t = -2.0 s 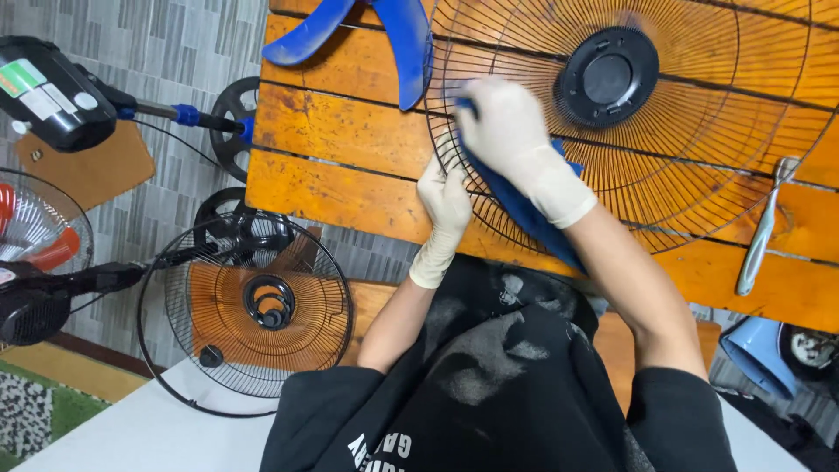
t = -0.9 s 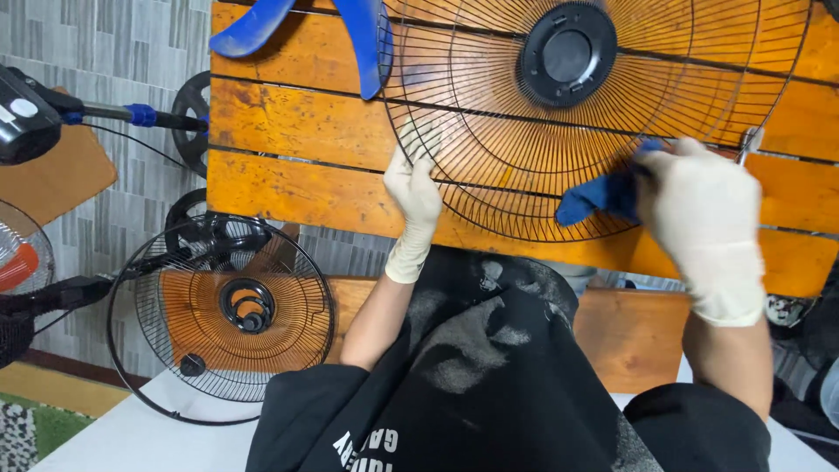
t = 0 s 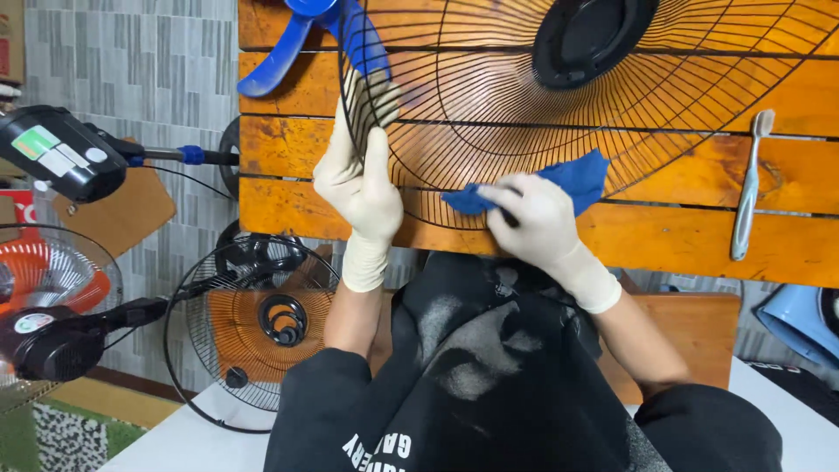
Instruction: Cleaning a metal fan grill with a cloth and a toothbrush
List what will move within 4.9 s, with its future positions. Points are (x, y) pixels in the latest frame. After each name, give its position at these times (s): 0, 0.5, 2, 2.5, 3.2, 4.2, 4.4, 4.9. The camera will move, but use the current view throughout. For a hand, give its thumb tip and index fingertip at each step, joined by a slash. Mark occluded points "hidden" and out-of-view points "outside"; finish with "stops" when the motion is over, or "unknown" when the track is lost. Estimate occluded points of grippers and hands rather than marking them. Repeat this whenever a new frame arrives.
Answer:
black wire fan grill: (577, 52) (578, 38) (640, 64) (613, 53) (601, 56) (615, 54) (615, 47) (615, 45)
blue cloth: (551, 186) (504, 165) (480, 163) (504, 193) (476, 162) (497, 172) (487, 180) (521, 191)
left hand: (369, 127)/(348, 90) (372, 70)/outside (394, 98)/(421, 26) (389, 67)/(387, 11) (375, 63)/(361, 8) (381, 75)/(378, 15) (377, 65)/(369, 14) (376, 62)/(366, 17)
right hand: (495, 204)/(481, 192) (440, 175)/(449, 149) (481, 129)/(486, 123) (447, 180)/(445, 172) (484, 151)/(469, 138) (521, 140)/(500, 141) (497, 158)/(485, 153) (471, 182)/(462, 173)

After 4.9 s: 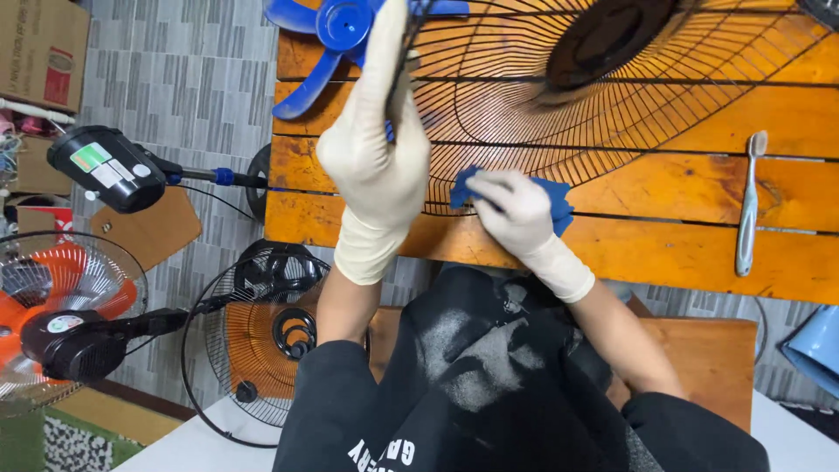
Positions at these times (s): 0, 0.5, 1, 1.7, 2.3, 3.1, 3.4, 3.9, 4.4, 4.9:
black wire fan grill: (590, 55) (575, 55) (576, 60) (596, 67) (594, 64) (580, 68) (587, 73) (577, 58) (583, 64) (584, 56)
blue cloth: (524, 199) (499, 187) (503, 186) (513, 193) (526, 201) (514, 190) (512, 189) (539, 205) (517, 190) (523, 204)
left hand: (396, 72)/(390, 32) (379, 71)/(366, 28) (392, 77)/(374, 44) (402, 94)/(408, 49) (402, 77)/(397, 44) (392, 84)/(392, 47) (402, 97)/(407, 54) (385, 81)/(383, 41) (391, 88)/(386, 53) (387, 84)/(377, 50)
right hand: (478, 191)/(470, 182) (508, 171)/(491, 163) (510, 161)/(504, 153) (482, 176)/(472, 168) (483, 191)/(477, 181) (518, 163)/(512, 149) (520, 168)/(512, 156) (499, 186)/(495, 183) (519, 154)/(519, 154) (517, 183)/(512, 183)

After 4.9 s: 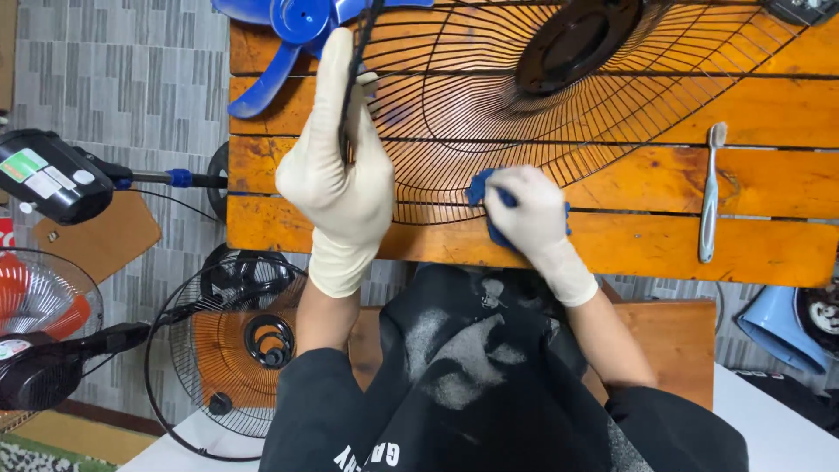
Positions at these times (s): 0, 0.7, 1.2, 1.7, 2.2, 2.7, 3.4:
black wire fan grill: (558, 60) (562, 66) (570, 65) (560, 76) (561, 73) (549, 79) (455, 87)
blue cloth: (498, 203) (505, 202) (511, 211) (524, 218) (526, 210) (523, 233) (594, 202)
left hand: (351, 89)/(337, 55) (349, 87)/(334, 60) (359, 91)/(342, 65) (340, 103)/(325, 76) (345, 112)/(326, 87) (327, 107)/(297, 85) (300, 163)/(290, 140)
right hand: (492, 182)/(487, 182) (507, 158)/(502, 161) (505, 184)/(502, 180) (496, 198)/(494, 199) (496, 196)/(495, 190) (512, 200)/(509, 195) (625, 176)/(648, 157)

